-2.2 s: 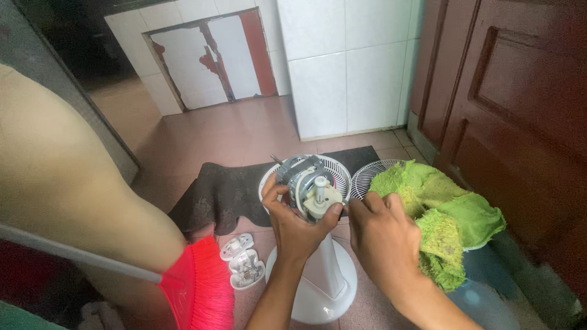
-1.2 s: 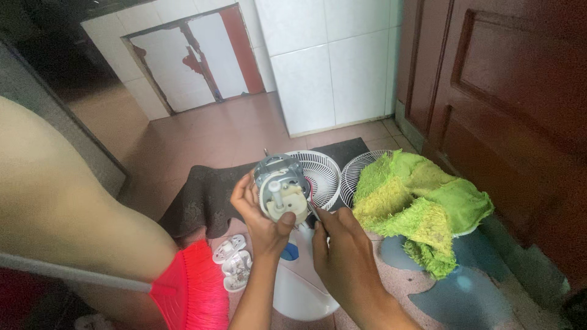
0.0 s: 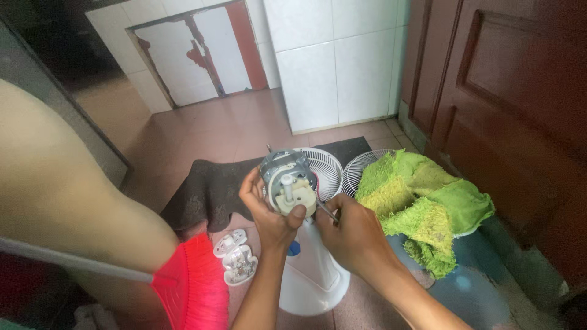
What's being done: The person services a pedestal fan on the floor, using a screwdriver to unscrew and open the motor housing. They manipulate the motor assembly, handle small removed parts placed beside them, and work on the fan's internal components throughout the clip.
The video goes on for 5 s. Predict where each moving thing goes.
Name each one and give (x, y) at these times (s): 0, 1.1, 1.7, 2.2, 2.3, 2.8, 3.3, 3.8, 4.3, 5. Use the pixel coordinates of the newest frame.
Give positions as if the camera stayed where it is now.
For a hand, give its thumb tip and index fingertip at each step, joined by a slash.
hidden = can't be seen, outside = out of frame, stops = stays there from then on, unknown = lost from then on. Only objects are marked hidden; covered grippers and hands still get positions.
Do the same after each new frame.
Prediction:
screwdriver with metal shaft: (330, 215) (338, 201) (342, 200) (335, 195) (333, 196) (341, 202) (343, 203) (342, 198) stops
left hand: (303, 205)/(256, 170) (319, 196)/(262, 161) (321, 196)/(268, 161) (321, 196)/(265, 162) stops
right hand: (321, 215)/(328, 219) (331, 202)/(334, 204) (334, 202)/(340, 213) (351, 216)/(338, 192) (351, 214)/(337, 189) (339, 206)/(338, 200) (337, 201)/(335, 210) (333, 199)/(335, 205) (338, 203)/(335, 195) (333, 197)/(334, 206)

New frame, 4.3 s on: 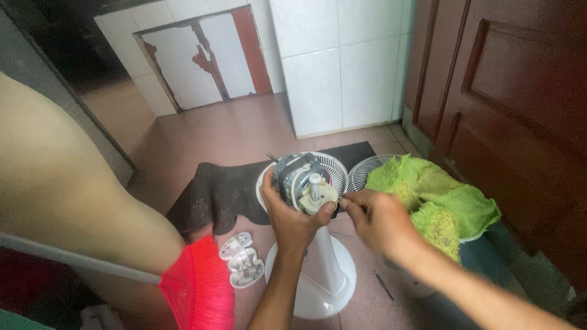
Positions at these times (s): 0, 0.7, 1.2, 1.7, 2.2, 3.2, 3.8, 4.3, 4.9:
pedestal fan motor head: (306, 184) (304, 183) (305, 185) (305, 184) (306, 183) (291, 188) (295, 186) (306, 181) (292, 188)
screwdriver with metal shaft: (347, 204) (347, 202) (343, 202) (347, 200) (350, 206) (320, 222) (336, 221) (346, 205) (340, 219)
left hand: (333, 202)/(272, 169) (331, 201)/(272, 169) (334, 202)/(272, 168) (333, 201)/(274, 168) (336, 202)/(272, 169) (285, 206)/(267, 166) (309, 204)/(264, 167) (311, 192)/(276, 169) (270, 183)/(274, 158)
right hand: (346, 206)/(343, 199) (340, 201)/(341, 209) (347, 208)/(341, 198) (353, 209)/(349, 197) (346, 198)/(342, 208) (319, 231)/(314, 225) (330, 225)/(335, 225) (355, 207)/(353, 202) (334, 226)/(332, 206)

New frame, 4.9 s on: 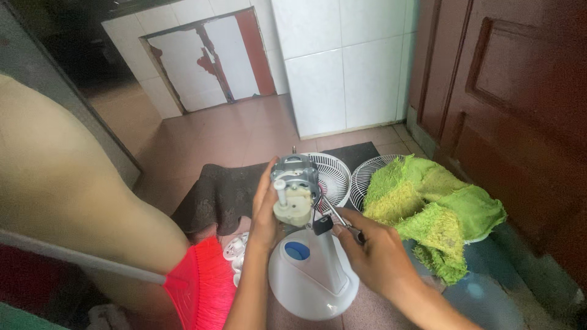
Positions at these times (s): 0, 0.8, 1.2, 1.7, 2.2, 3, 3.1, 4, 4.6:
screwdriver with metal shaft: (342, 220) (326, 223) (324, 220) (318, 218) (315, 222) (317, 217) (320, 216) (331, 216) (331, 208)
left hand: (273, 184)/(277, 160) (273, 184)/(278, 162) (276, 181)/(279, 164) (271, 179)/(280, 162) (268, 179)/(279, 161) (271, 178)/(282, 163) (274, 178)/(281, 163) (284, 183)/(278, 167) (287, 182)/(278, 167)
right hand: (336, 227)/(335, 207) (330, 237)/(325, 218) (330, 240)/(332, 219) (321, 239)/(324, 219) (319, 242)/(324, 224) (321, 239)/(324, 217) (323, 238)/(326, 217) (332, 215)/(326, 219) (332, 216)/(335, 216)

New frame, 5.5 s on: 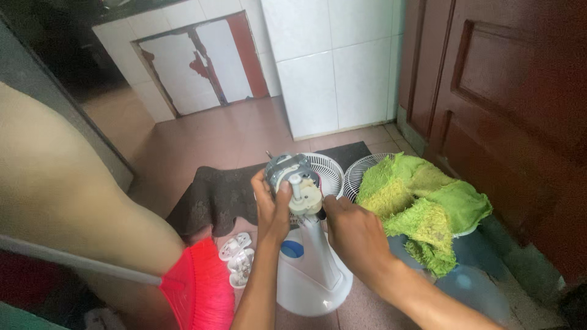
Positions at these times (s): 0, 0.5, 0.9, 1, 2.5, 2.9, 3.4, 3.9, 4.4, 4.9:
screwdriver with metal shaft: (326, 202) (331, 207) (332, 205) (327, 201) (335, 202) (339, 210) (326, 204) (339, 211) (333, 200) (334, 204)
right hand: (330, 219)/(328, 211) (326, 203)/(325, 212) (329, 206)/(330, 209) (330, 214)/(330, 207) (330, 201)/(327, 201) (334, 201)/(336, 209) (329, 211)/(327, 204) (335, 201)/(328, 210) (331, 201)/(332, 204) (331, 205)/(331, 207)

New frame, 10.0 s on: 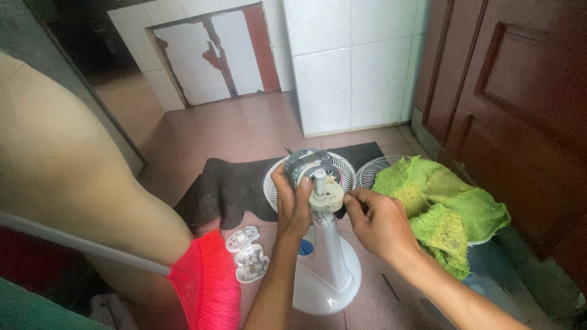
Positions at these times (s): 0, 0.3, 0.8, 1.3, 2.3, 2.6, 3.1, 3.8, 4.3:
right hand: (349, 202)/(347, 201) (351, 199)/(349, 205) (344, 196)/(341, 204) (349, 207)/(345, 203) (356, 213)/(349, 197) (352, 217)/(359, 208) (361, 218)/(363, 204) (360, 215)/(366, 209) (355, 214)/(362, 217)

